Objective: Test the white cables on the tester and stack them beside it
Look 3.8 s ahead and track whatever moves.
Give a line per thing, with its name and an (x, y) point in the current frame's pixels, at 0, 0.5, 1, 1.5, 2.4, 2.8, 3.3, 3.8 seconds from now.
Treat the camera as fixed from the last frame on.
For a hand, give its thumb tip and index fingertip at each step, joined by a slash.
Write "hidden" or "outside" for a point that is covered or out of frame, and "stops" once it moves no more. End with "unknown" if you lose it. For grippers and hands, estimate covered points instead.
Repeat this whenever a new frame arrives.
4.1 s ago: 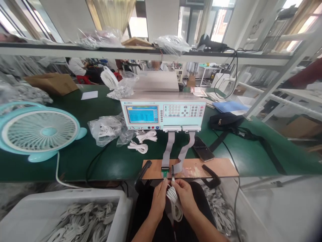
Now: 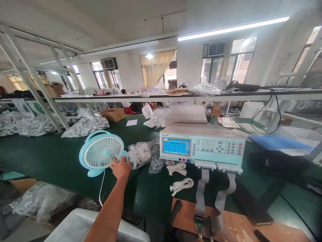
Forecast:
coiled white cable: (177, 169) (177, 169) (176, 171) outside outside outside stops
left hand: (130, 161)/(128, 159) (168, 168)/(167, 164) (175, 177)/(172, 175) outside outside outside outside (205, 239)/outside

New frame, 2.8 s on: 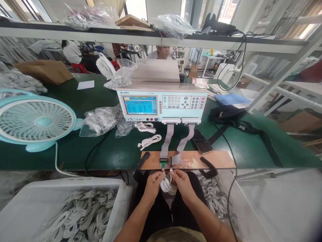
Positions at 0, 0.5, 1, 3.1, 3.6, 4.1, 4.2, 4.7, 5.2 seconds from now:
coiled white cable: (167, 185) (165, 184) (166, 183) (148, 133) (145, 136) stops
coiled white cable: (146, 128) (146, 128) (146, 128) (146, 128) (144, 128) (142, 127) (151, 144) (164, 211) (168, 192)
left hand: (165, 174)/(165, 181) (165, 172)/(168, 177) (164, 171)/(166, 179) (147, 137)/(147, 131) unknown

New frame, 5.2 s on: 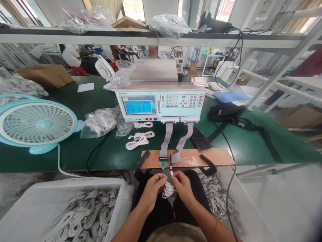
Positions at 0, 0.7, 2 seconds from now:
left hand: (167, 179)/(166, 179) (162, 173)/(165, 177) (159, 167)/(167, 170)

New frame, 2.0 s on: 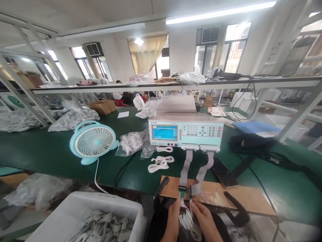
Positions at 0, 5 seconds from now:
coiled white cable: (187, 219) (162, 151)
left hand: (180, 196)/(187, 202) (196, 235)/(194, 233)
right hand: (191, 202)/(190, 212) (190, 226)/(189, 228)

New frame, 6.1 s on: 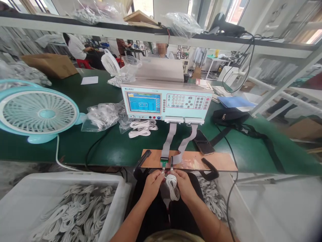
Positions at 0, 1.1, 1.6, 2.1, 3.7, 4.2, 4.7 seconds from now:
left hand: (165, 172)/(166, 179) (106, 213)/(98, 214) unknown

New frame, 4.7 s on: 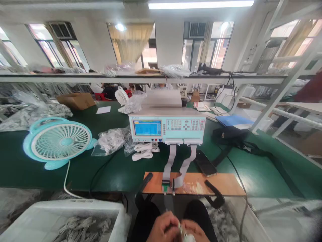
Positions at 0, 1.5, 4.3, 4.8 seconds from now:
coiled white cable: (187, 237) (174, 215) hidden hidden
left hand: (180, 225)/(178, 227) (167, 198)/(167, 208) unknown
right hand: (177, 219)/(175, 224) (173, 192)/(174, 198) unknown

